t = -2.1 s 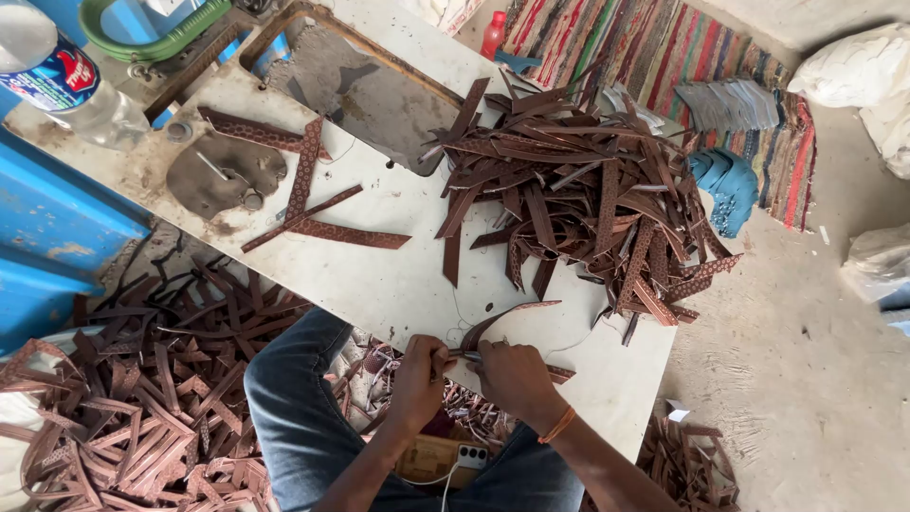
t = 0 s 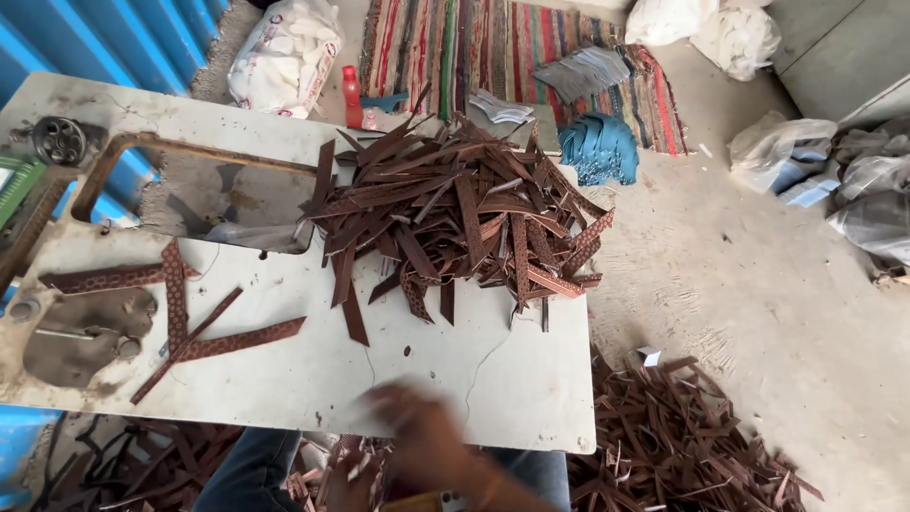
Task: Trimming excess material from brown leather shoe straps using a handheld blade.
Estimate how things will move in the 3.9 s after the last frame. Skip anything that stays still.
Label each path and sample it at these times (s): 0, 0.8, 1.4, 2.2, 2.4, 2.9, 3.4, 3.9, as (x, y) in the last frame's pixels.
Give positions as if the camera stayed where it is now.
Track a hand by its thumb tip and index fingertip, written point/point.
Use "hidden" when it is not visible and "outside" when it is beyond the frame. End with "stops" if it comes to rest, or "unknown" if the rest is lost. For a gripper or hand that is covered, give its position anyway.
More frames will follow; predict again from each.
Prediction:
small metal trimming blade: hidden hidden (436, 429) (437, 406) (401, 427) (431, 415) (414, 412) (409, 407)
brown leather Y-shaped strap: (552, 282) (541, 279) (391, 428) (385, 413) (390, 409) (395, 407) stops
left hand: (367, 495)/(368, 494) (402, 468)/(399, 462) (401, 450)/(394, 442) (394, 429)/(386, 418) (402, 434)/(388, 409) (391, 412)/(392, 410) (395, 412)/(394, 412) (395, 428)/(393, 408)
right hand: (418, 393)/(407, 383) (523, 293)/(528, 285) (433, 440)/(432, 414) (424, 414)/(433, 404) (395, 434)/(402, 426) (420, 428)/(431, 406) (414, 420)/(425, 408) (423, 421)/(426, 408)

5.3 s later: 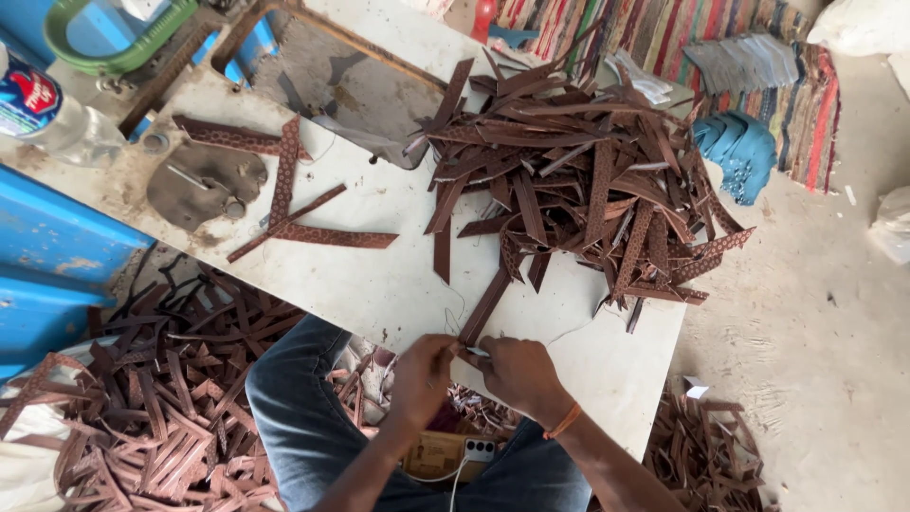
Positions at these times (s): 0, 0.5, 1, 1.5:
left hand: (451, 347)/(456, 339) (451, 354)/(451, 343) (441, 336)/(447, 340) (420, 345)/(434, 343)

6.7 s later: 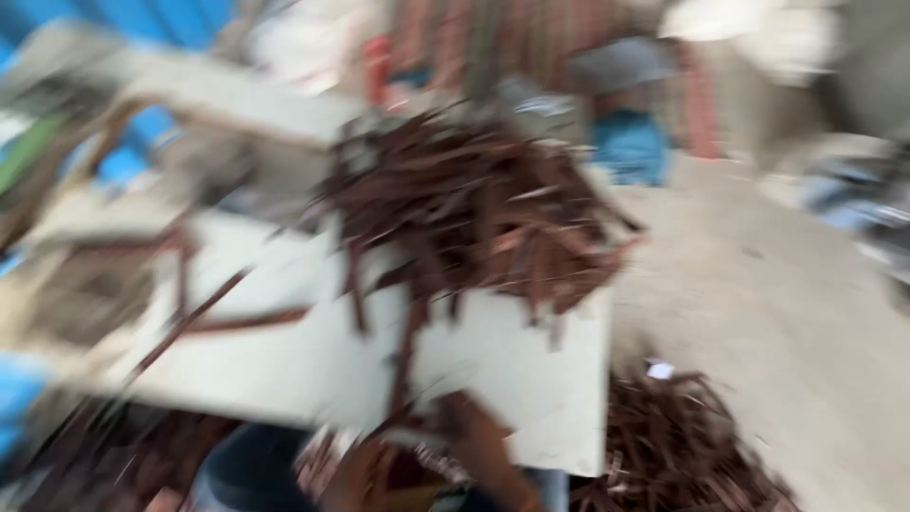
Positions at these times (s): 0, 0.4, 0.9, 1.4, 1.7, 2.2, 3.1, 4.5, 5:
small metal trimming blade: hidden hidden (411, 454) (434, 456) (430, 449) (443, 425) (416, 416) (408, 416) (401, 414)
brown leather Y-shaped strap: (400, 410) (384, 427) (394, 440) (386, 415) (387, 409) (393, 417) (394, 410) stops
left hand: (405, 503)/(402, 489) (384, 451)/(376, 437) (402, 465)/(390, 436) (393, 427)/(389, 425) (389, 420)/(394, 418) (398, 417)/(389, 412) (394, 424)/(393, 418) (385, 420)/(384, 415) (387, 423)/(384, 416)
right hand: (464, 431)/(467, 410) (396, 420)/(412, 412) (399, 459)/(390, 439) (414, 469)/(422, 440) (425, 456)/(420, 436) (448, 430)/(441, 413) (419, 430)/(429, 413) (412, 427)/(421, 414) (406, 426)/(419, 415)

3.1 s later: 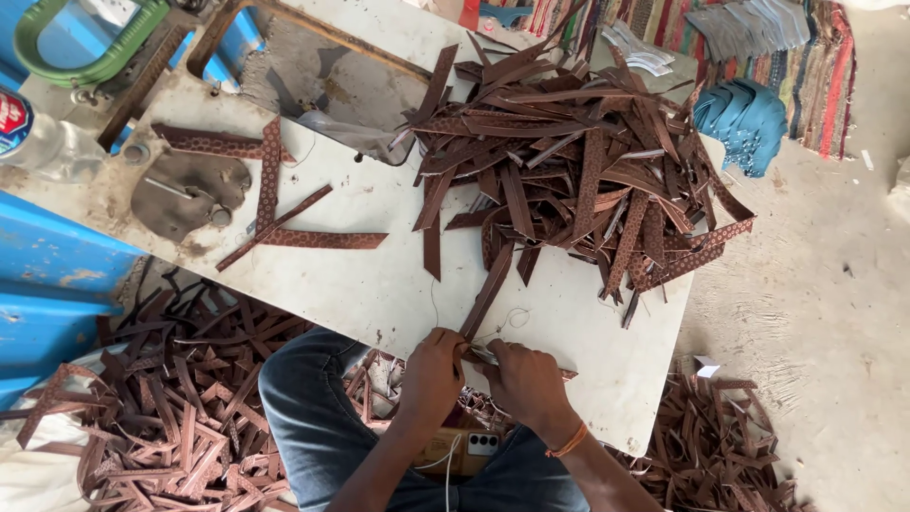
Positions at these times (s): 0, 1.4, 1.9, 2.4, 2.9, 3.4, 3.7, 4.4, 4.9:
left hand: (459, 354)/(460, 349) (454, 347)/(454, 343) (454, 350)/(453, 343) (446, 340)/(450, 335) (450, 341)/(450, 336) (446, 340)/(451, 335) (443, 339)/(450, 333) (447, 344)/(441, 338) (446, 344)/(439, 342)
right hand: (483, 368)/(496, 356) (477, 363)/(489, 354) (471, 360)/(485, 354) (474, 362)/(485, 351) (480, 363)/(488, 353) (475, 359)/(486, 351) (467, 354)/(473, 343) (471, 361)/(479, 349) (474, 359)/(484, 346)

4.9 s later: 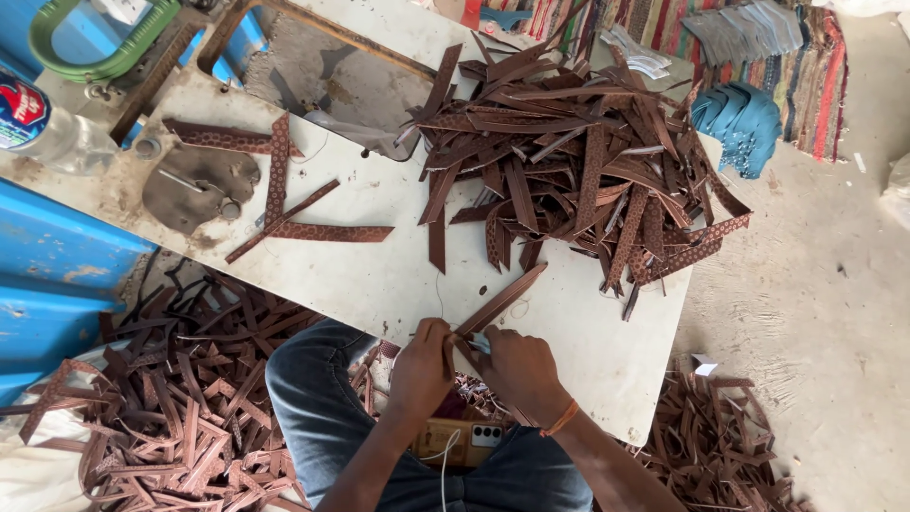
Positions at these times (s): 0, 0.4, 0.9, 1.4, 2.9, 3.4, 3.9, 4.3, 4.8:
left hand: (452, 339)/(445, 337) (447, 338)/(440, 335) (449, 342)/(440, 338) (428, 329)/(431, 326) (448, 337)/(442, 335) (441, 333)/(434, 334) (443, 337)/(437, 334) stops

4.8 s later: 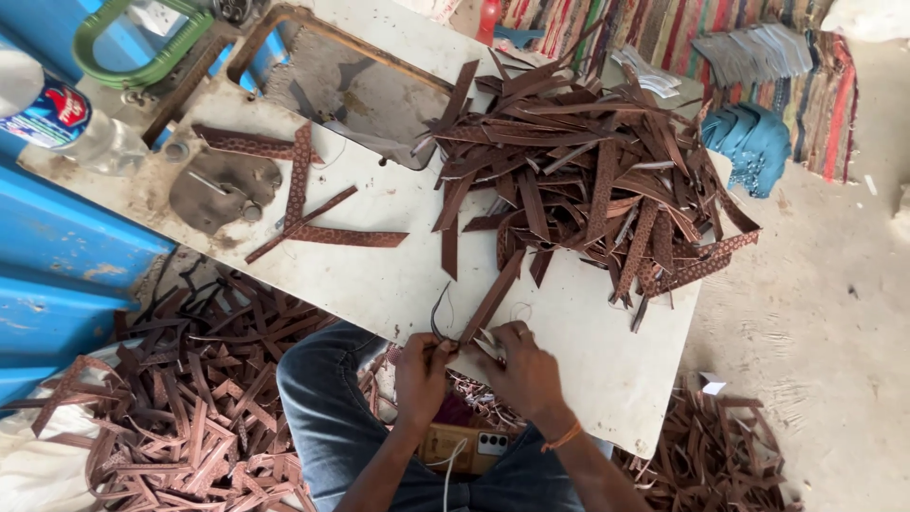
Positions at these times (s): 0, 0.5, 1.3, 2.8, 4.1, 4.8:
small metal trimming blade: (488, 340) (440, 402) hidden hidden hidden hidden
brown leather Y-shaped strap: (462, 343) (431, 384) hidden hidden hidden hidden
left hand: (445, 344)/(442, 344) (399, 382)/(401, 378) (436, 369)/(444, 359) (453, 356)/(465, 356) (471, 351)/(470, 340) (470, 357)/(468, 338)
right hand: (473, 351)/(492, 334) (444, 412)/(446, 395) (537, 342)/(540, 339) (494, 371)/(489, 347) (512, 331)/(513, 302) (475, 363)/(475, 359)

